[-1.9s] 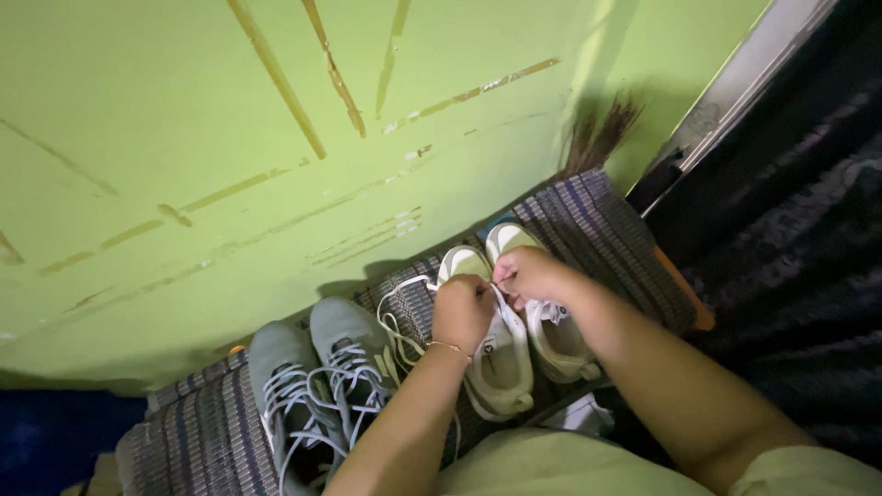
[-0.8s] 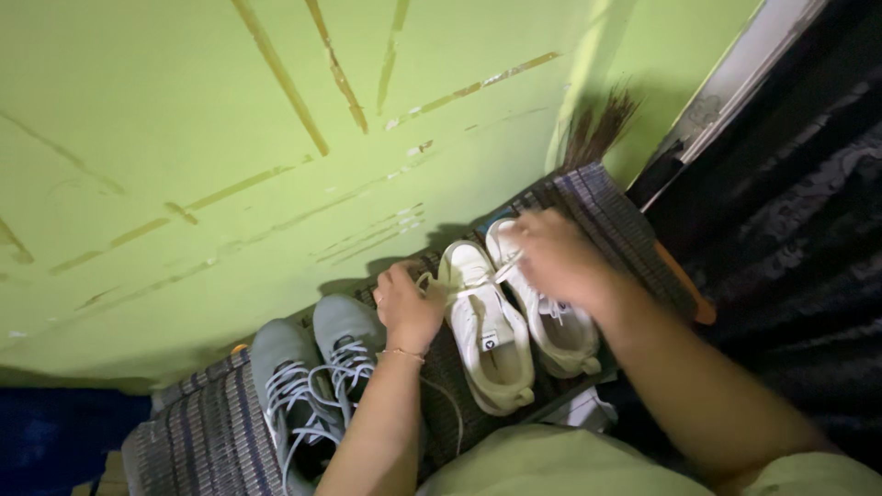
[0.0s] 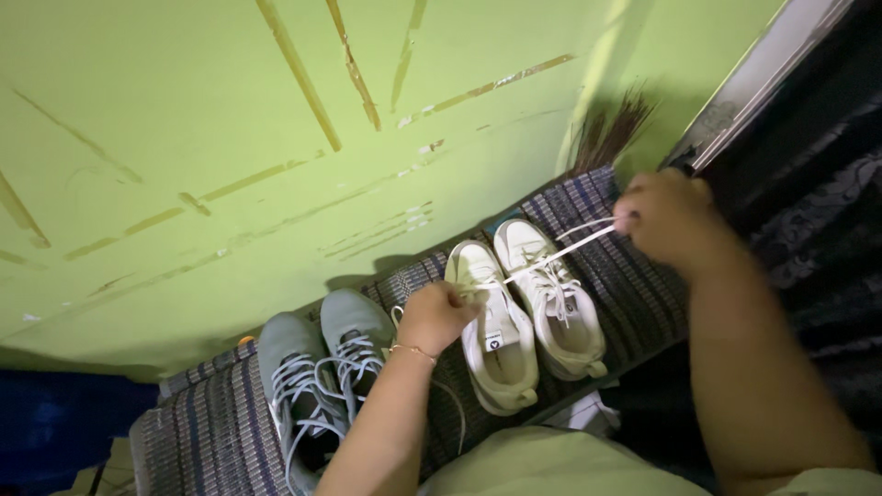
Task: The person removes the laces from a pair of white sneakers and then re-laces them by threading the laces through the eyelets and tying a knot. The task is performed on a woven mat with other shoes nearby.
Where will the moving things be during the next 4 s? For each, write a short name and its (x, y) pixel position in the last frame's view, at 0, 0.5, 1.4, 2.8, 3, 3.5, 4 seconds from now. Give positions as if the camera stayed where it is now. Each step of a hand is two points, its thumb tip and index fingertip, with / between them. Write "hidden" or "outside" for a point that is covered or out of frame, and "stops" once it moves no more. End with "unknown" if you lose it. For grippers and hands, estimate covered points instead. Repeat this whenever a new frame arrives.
white sneaker: (491, 327) (491, 326) (495, 326) (491, 325) (492, 325) (492, 327) (467, 314)
white shoelace: (510, 280) (536, 263) (480, 274) (470, 287) (472, 286) (470, 287) (453, 274)
left hand: (478, 304)/(460, 314) (472, 305)/(465, 316) (477, 301)/(460, 292) (463, 300)/(464, 297) (462, 300)/(465, 296) (466, 299)/(462, 299) (419, 294)/(419, 297)
right hand: (632, 224)/(629, 233) (732, 174)/(741, 173) (480, 252)/(482, 258) (484, 298)/(481, 299) (483, 297)/(481, 302) (481, 295)/(480, 299) (484, 298)/(499, 283)

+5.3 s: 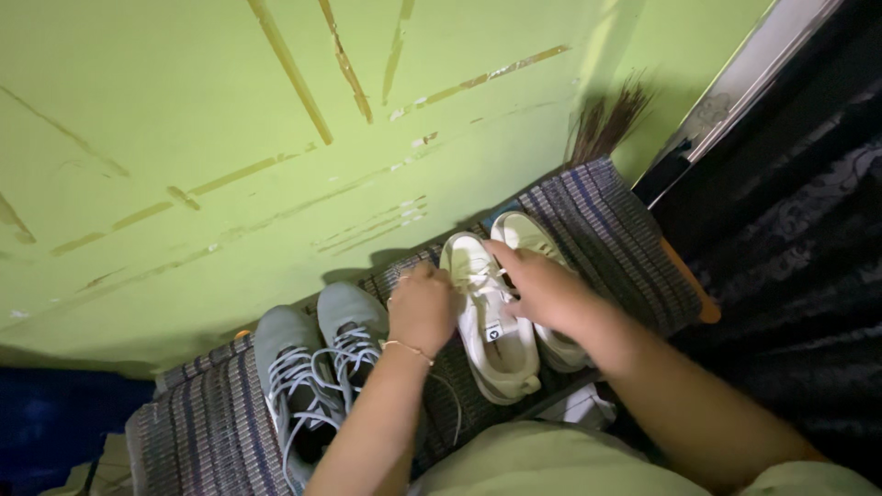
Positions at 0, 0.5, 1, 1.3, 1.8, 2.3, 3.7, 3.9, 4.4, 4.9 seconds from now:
white shoelace: (477, 280) (436, 299) (485, 282) (478, 286) (431, 316) (454, 296) (455, 279) (456, 276) (481, 279) (484, 283)
left hand: (448, 292)/(443, 288) (330, 301)/(322, 298) (460, 295)/(455, 291) (450, 299)/(443, 298) (400, 329)/(398, 333) (445, 372)/(452, 373) (453, 225)/(473, 240) (450, 252)/(462, 263) (473, 283)/(485, 278) (488, 289)/(480, 288)
right hand: (506, 308)/(488, 239) (526, 298)/(498, 239) (508, 309)/(493, 218) (515, 300)/(499, 219) (505, 298)/(487, 251) (438, 266)/(441, 267) (465, 213)/(452, 209) (479, 233)/(468, 228) (504, 288)/(505, 283) (499, 286)/(496, 280)

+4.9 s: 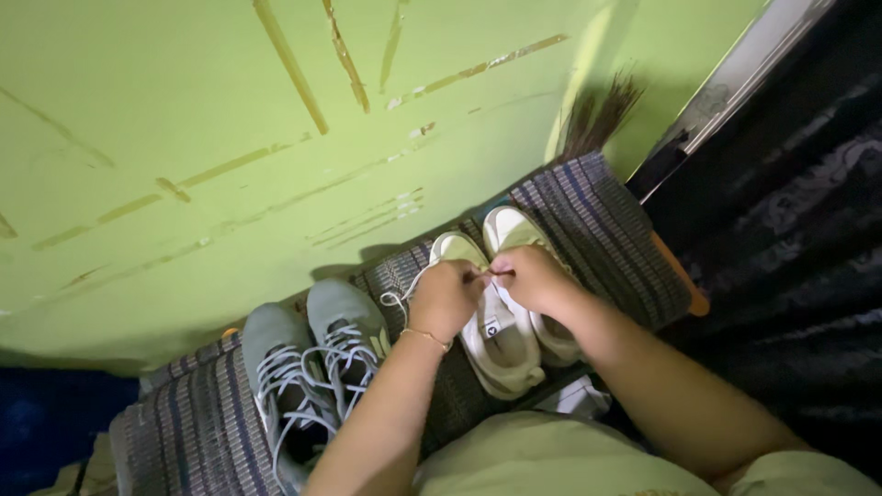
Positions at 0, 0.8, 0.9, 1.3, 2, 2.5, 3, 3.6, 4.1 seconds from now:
white shoelace: (481, 274) (485, 271) (487, 272) (488, 279) (506, 276) (485, 279) (495, 283) (498, 283) (484, 284)
left hand: (486, 280)/(478, 279) (487, 280)/(482, 282) (488, 280)/(483, 282) (488, 298)/(477, 278) (479, 305)/(458, 315) (481, 309)/(455, 316) (471, 305)/(460, 328) (479, 306)/(460, 332) (475, 309)/(468, 330)
right hand: (496, 278)/(493, 272) (504, 280)/(496, 265) (503, 278)/(494, 269) (505, 278)/(498, 277) (774, 152)/(776, 153) (516, 285)/(504, 273) (558, 265)/(538, 270) (541, 272)/(532, 255) (512, 284)/(506, 285)

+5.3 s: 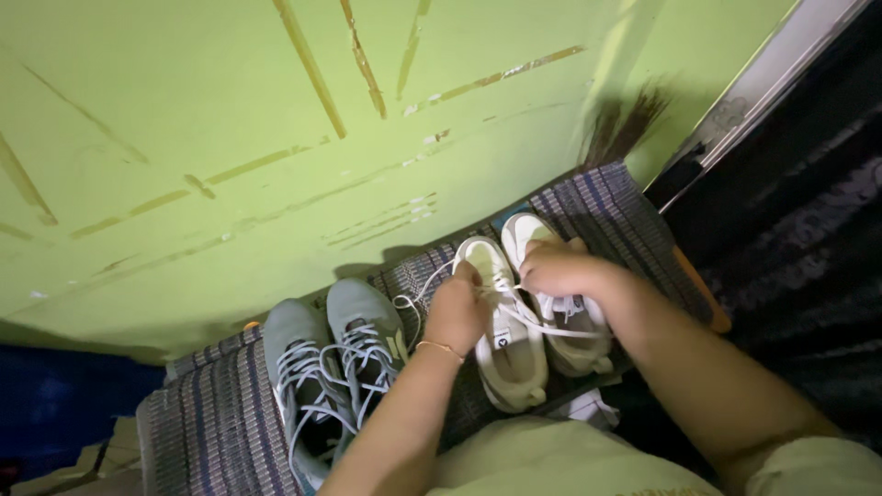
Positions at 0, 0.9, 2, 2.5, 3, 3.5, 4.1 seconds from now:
white shoelace: (509, 288) (537, 263) (474, 294) (476, 307) (473, 293) (474, 291) (483, 279)
left hand: (484, 294)/(476, 281) (477, 299)/(477, 289) (466, 311)/(464, 303) (466, 310)/(468, 306) (467, 311)/(470, 306) (468, 305)/(469, 305) (445, 287)/(441, 281)
right hand: (534, 281)/(534, 282) (781, 50)/(752, 94) (483, 288)/(474, 286) (484, 314)/(480, 304) (482, 299)/(482, 299) (487, 302)/(483, 302) (511, 317)/(515, 252)

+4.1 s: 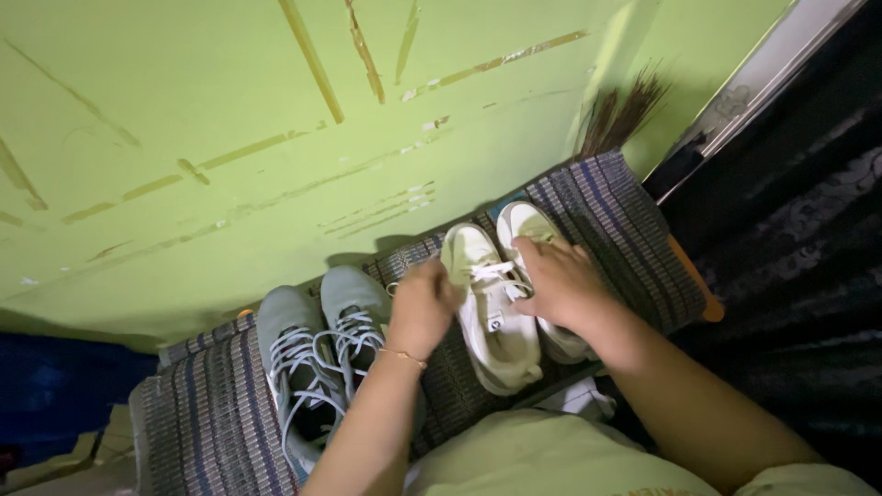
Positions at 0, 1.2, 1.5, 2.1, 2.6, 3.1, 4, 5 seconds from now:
white sneaker: (489, 310) (491, 310) (491, 312) (491, 313) (494, 318) (492, 314) (492, 316) (503, 335)
white shoelace: (484, 271) (471, 283) (445, 306) (472, 279) (475, 284) (471, 283) (458, 284) (471, 255)
left hand: (444, 279)/(440, 273) (438, 299)/(435, 299) (402, 331)/(400, 331) (452, 304)/(449, 291) (469, 295)/(464, 300) (455, 301)/(458, 317) (448, 320)/(445, 322) (470, 157)/(485, 184)
right hand: (511, 310)/(516, 244) (518, 292)/(523, 287) (515, 292)/(521, 283) (517, 298)/(521, 286) (483, 297)/(485, 297) (480, 277)/(477, 278) (448, 285)/(445, 268) (528, 103)/(512, 143)

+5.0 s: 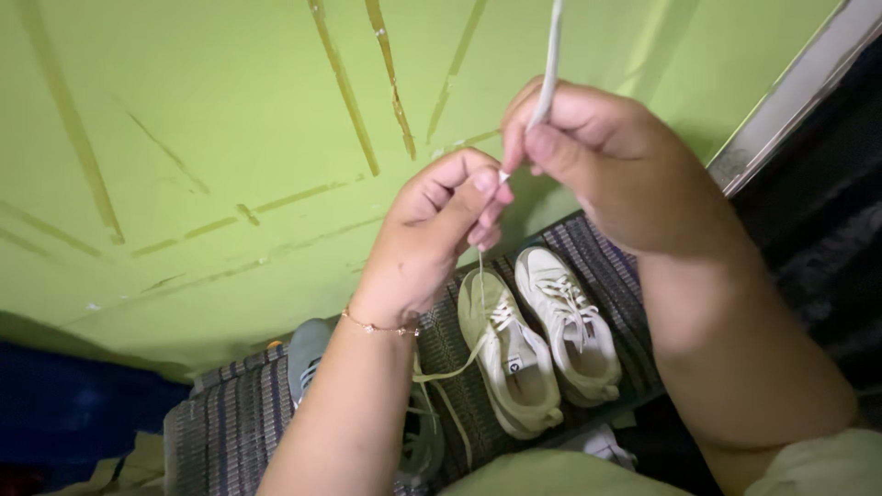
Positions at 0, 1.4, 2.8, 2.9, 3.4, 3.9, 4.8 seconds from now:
white shoelace: (481, 262) (486, 301) (513, 310) (516, 311) (517, 313) (531, 306) (512, 309)
left hand: (482, 185)/(495, 208) (483, 278)/(483, 276) (512, 315)/(507, 318) (513, 316)/(508, 320) (512, 321)/(509, 311) (495, 297)/(492, 296) (488, 318)/(478, 311)
right hand: (526, 143)/(515, 173) (508, 273)/(506, 261) (530, 311)/(522, 317) (530, 314)/(523, 316) (529, 310)/(527, 312) (602, 256)/(599, 254) (534, 317)/(530, 315)

